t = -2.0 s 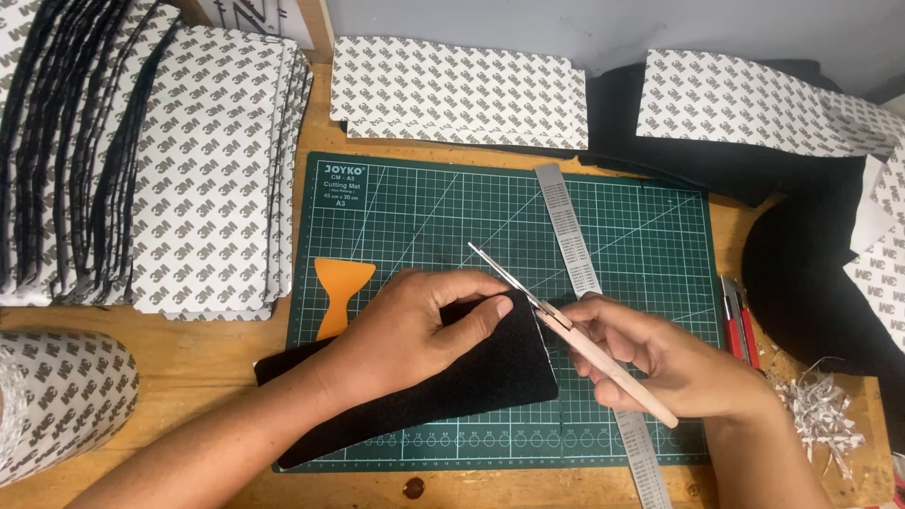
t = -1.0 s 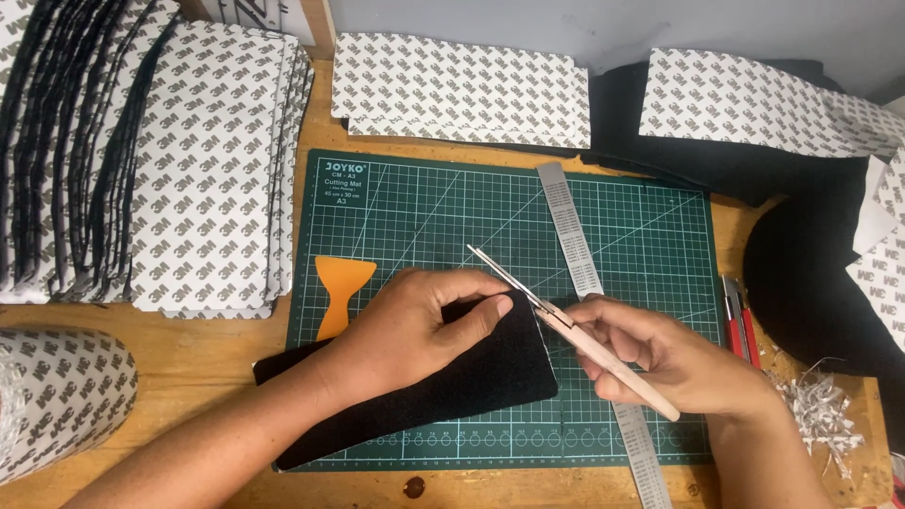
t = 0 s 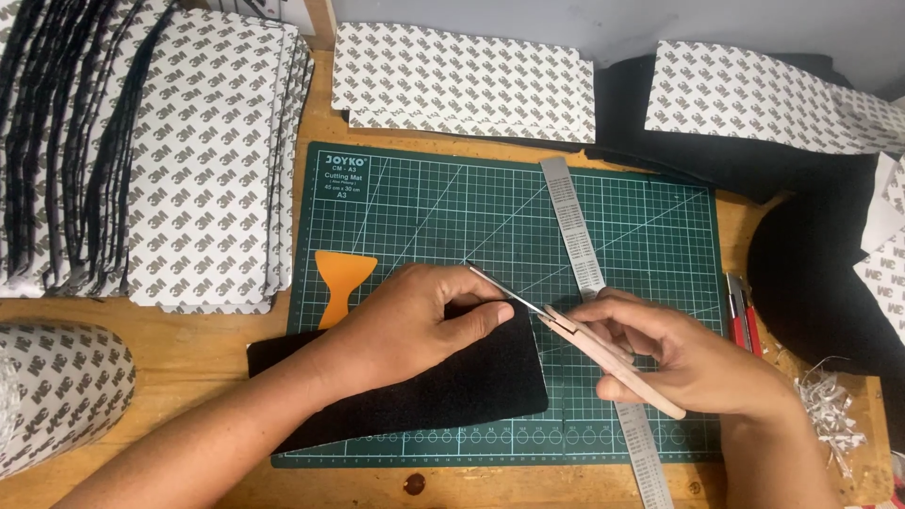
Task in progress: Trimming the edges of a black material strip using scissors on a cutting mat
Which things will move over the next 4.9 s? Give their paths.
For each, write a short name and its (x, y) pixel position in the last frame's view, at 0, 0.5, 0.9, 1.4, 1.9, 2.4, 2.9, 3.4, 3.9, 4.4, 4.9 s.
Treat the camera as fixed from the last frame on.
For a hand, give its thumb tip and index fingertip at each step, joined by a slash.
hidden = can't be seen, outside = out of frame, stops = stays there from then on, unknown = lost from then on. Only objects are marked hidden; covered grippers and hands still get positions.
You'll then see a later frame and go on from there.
black material strip: (417, 392) (417, 390) (417, 391) (439, 371) (455, 379) (441, 346) (473, 279) (470, 234) (496, 267) (409, 285) (513, 360)
pale pink-handled scissors: (574, 335) (572, 333) (572, 333) (575, 316) (592, 322) (602, 280) (618, 259) (613, 265) (622, 283) (631, 303) (633, 291)
orange plastic scraper: (339, 293) (339, 293) (339, 293) (339, 293) (339, 293) (339, 293) (339, 293) (339, 293) (339, 293) (339, 293) (272, 412)
left hand: (507, 313)/(513, 312) (510, 312)/(487, 257) (509, 319)/(479, 219) (501, 295)/(496, 295) (510, 312)/(518, 292) (480, 261)/(489, 245) (416, 192)/(413, 188) (391, 183)/(379, 165) (445, 213)/(423, 149) (545, 330)/(564, 298) (522, 333)/(531, 304)
right hand: (594, 393)/(559, 324) (593, 390)/(559, 320) (597, 386)/(563, 324) (591, 373)/(567, 320) (612, 383)/(567, 320) (610, 336)/(589, 313) (613, 304)/(583, 267) (582, 316)/(597, 262) (594, 327)/(607, 271) (594, 348)/(605, 285) (589, 349)/(599, 293)

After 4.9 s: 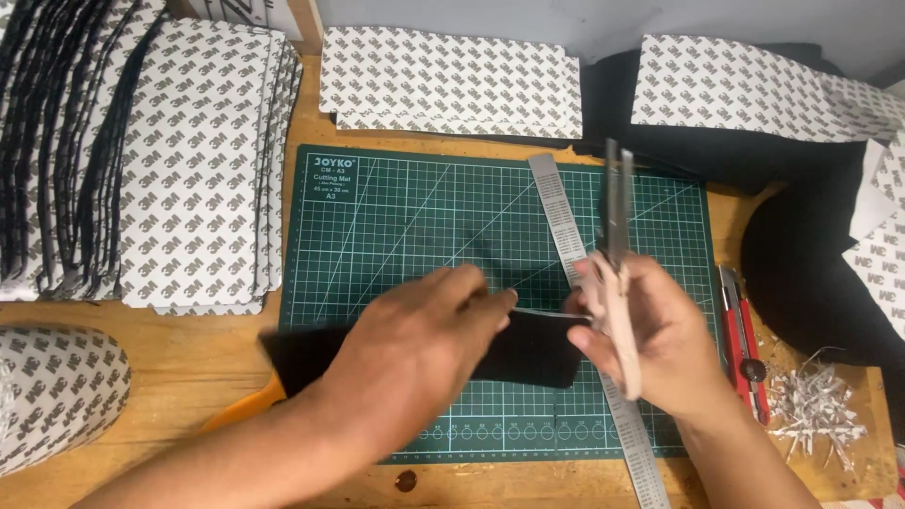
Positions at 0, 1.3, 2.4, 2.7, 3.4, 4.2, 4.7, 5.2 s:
black material strip: (495, 353) (448, 354) (446, 357) (445, 357) (437, 363) (438, 368) (434, 358) (436, 353)
pale pink-handled scissors: (614, 283) (564, 310) (561, 311) (561, 312) (562, 310) (566, 314) (604, 265) (601, 254)
orange plastic scraper: (247, 406) hidden hidden hidden hidden hidden hidden (249, 341)
left hand: (501, 326)/(511, 297) (493, 285)/(501, 258) (495, 284)/(502, 264) (494, 285)/(502, 265) (492, 287)/(499, 270) (493, 296)/(494, 283) (487, 287)/(488, 277) (473, 258)/(482, 249)
right hand: (573, 342)/(580, 285) (581, 382)/(547, 308) (572, 373)/(542, 299) (568, 370)/(541, 303) (575, 371)/(546, 304) (578, 369)/(550, 300) (602, 325)/(591, 264) (568, 312)/(578, 260)

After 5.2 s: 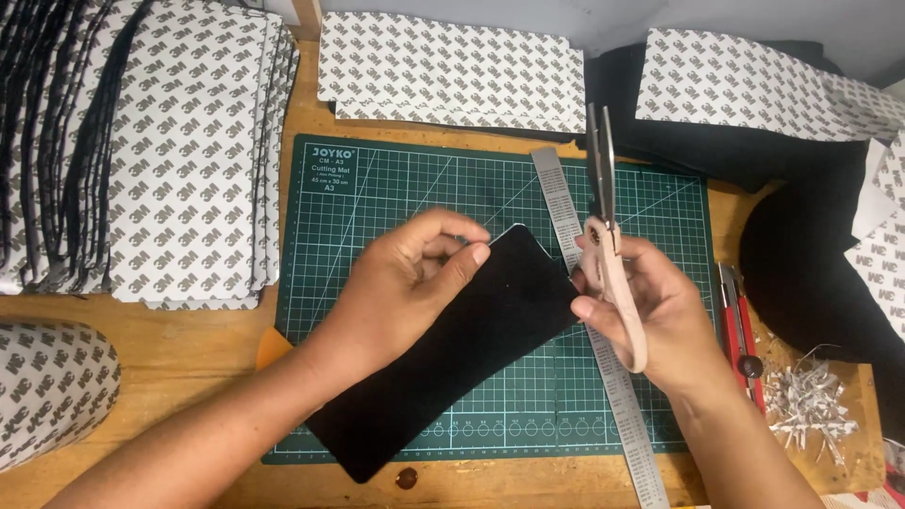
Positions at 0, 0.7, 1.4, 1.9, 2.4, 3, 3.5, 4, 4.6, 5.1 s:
black material strip: (441, 351) (503, 399) (479, 388) (481, 388) (480, 389) (480, 388) (479, 389) (471, 389) (463, 383) (470, 368)
pale pink-handled scissors: (608, 252) (596, 257) (585, 298) (578, 306) (570, 303) (568, 301) (567, 300) (567, 302) (580, 275) (575, 260)
left hand: (482, 254)/(489, 245) (512, 305)/(500, 276) (491, 280)/(516, 256) (497, 284)/(519, 258) (497, 282)/(520, 259) (496, 278)/(518, 258) (496, 277)/(517, 258) (493, 280)/(516, 262) (487, 272)/(506, 252) (442, 207)/(450, 183)
right hand: (574, 310)/(585, 257) (559, 312)/(575, 246) (595, 362)/(557, 292) (591, 371)/(555, 304) (578, 368)/(552, 296) (574, 361)/(552, 298) (573, 358)/(553, 301) (577, 358)/(557, 299) (584, 331)/(575, 276) (561, 312)/(585, 237)

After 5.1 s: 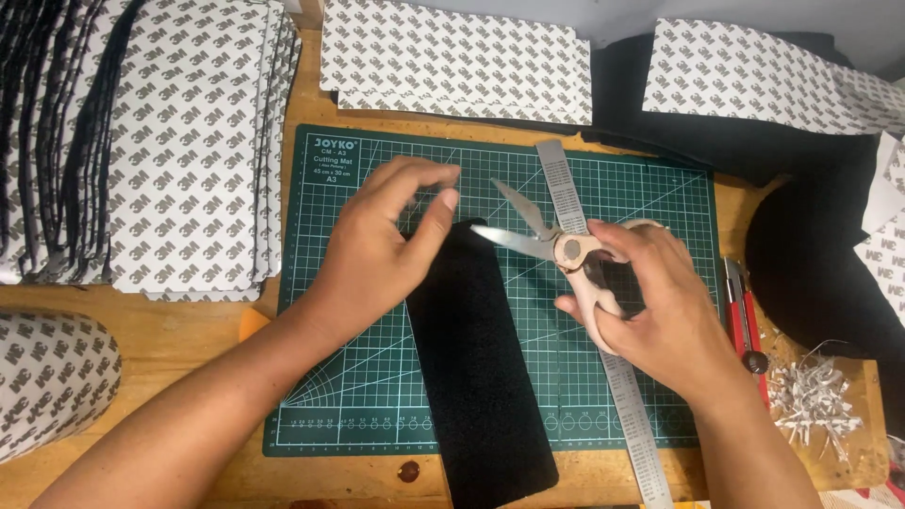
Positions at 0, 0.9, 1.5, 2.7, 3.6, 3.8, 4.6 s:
pale pink-handled scissors: (583, 254) (557, 272) (554, 280) (609, 238) (579, 235) stops
left hand: (449, 200)/(457, 175) (505, 286)/(504, 279) (501, 284)/(502, 290) (476, 240)/(490, 230) (521, 326)/(502, 288) (530, 342)/(502, 290) (539, 357)/(506, 294)
right hand: (566, 307)/(592, 231) (573, 295)/(575, 244) (559, 305)/(569, 255) (597, 295)/(623, 215) (592, 293)/(587, 289) (549, 347)/(546, 315) (544, 347)/(532, 337)

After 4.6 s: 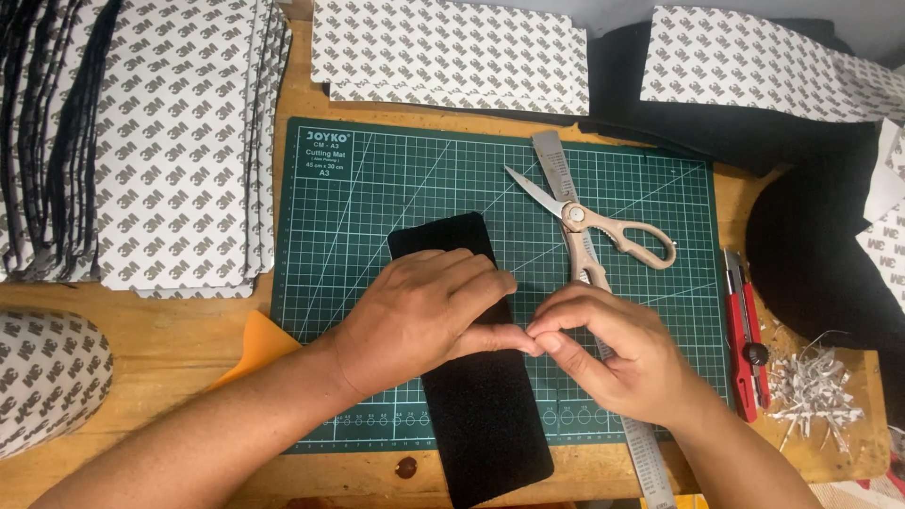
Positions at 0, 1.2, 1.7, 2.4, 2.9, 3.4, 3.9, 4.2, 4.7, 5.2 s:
left hand: (536, 353)/(503, 289) (530, 359)/(508, 291) (533, 341)/(503, 276) (496, 298)/(481, 301) (435, 268)/(420, 262) (412, 271)/(350, 300) (417, 272)/(339, 312) (334, 234)/(341, 157) (455, 292)/(425, 217) (451, 275)/(421, 217)
right hand: (541, 343)/(529, 333) (538, 369)/(543, 357) (572, 356)/(575, 346) (739, 342)/(735, 337) (757, 370)/(757, 369) (771, 371)/(788, 369) (692, 336)/(681, 323) (551, 306)/(552, 238) (492, 337)/(504, 257) (478, 352)/(486, 265)

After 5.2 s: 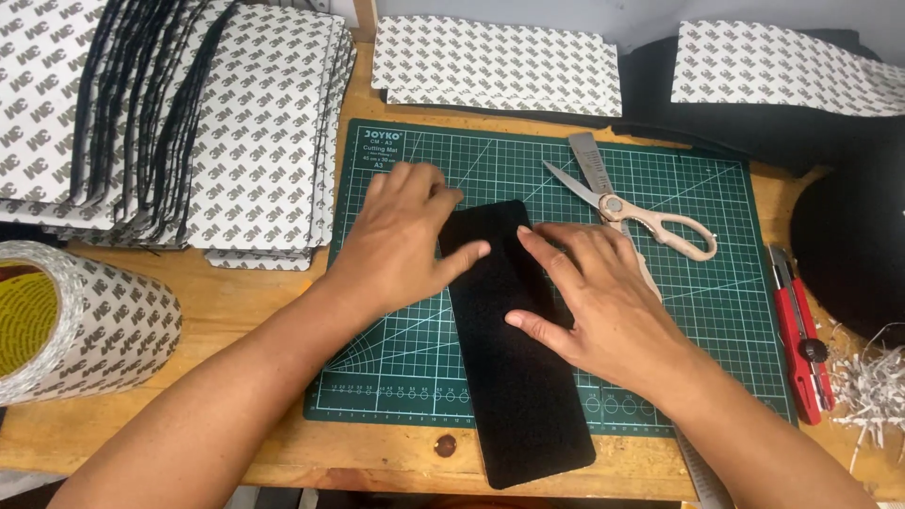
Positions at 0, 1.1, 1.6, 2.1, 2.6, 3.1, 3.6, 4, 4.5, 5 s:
black material strip: (513, 344) (521, 345) (516, 348) (511, 353) (517, 345) (522, 349) (522, 351) (516, 329) (520, 309) (510, 314)
left hand: (486, 249)/(458, 199) (491, 253)/(507, 240) (484, 240)/(506, 231) (495, 269)/(494, 240) (465, 224)/(477, 230) (484, 234)/(475, 282) (484, 236)/(478, 286) (465, 215)/(473, 261) (463, 237)/(480, 240) (459, 202)/(449, 238)
right hand: (511, 322)/(520, 233) (550, 271)/(553, 244) (552, 272)/(555, 265) (547, 273)/(550, 266) (562, 264)/(559, 260) (538, 276)/(529, 255) (531, 284)/(530, 289) (554, 266)/(609, 173) (555, 265)/(550, 251) (559, 268)/(559, 235)

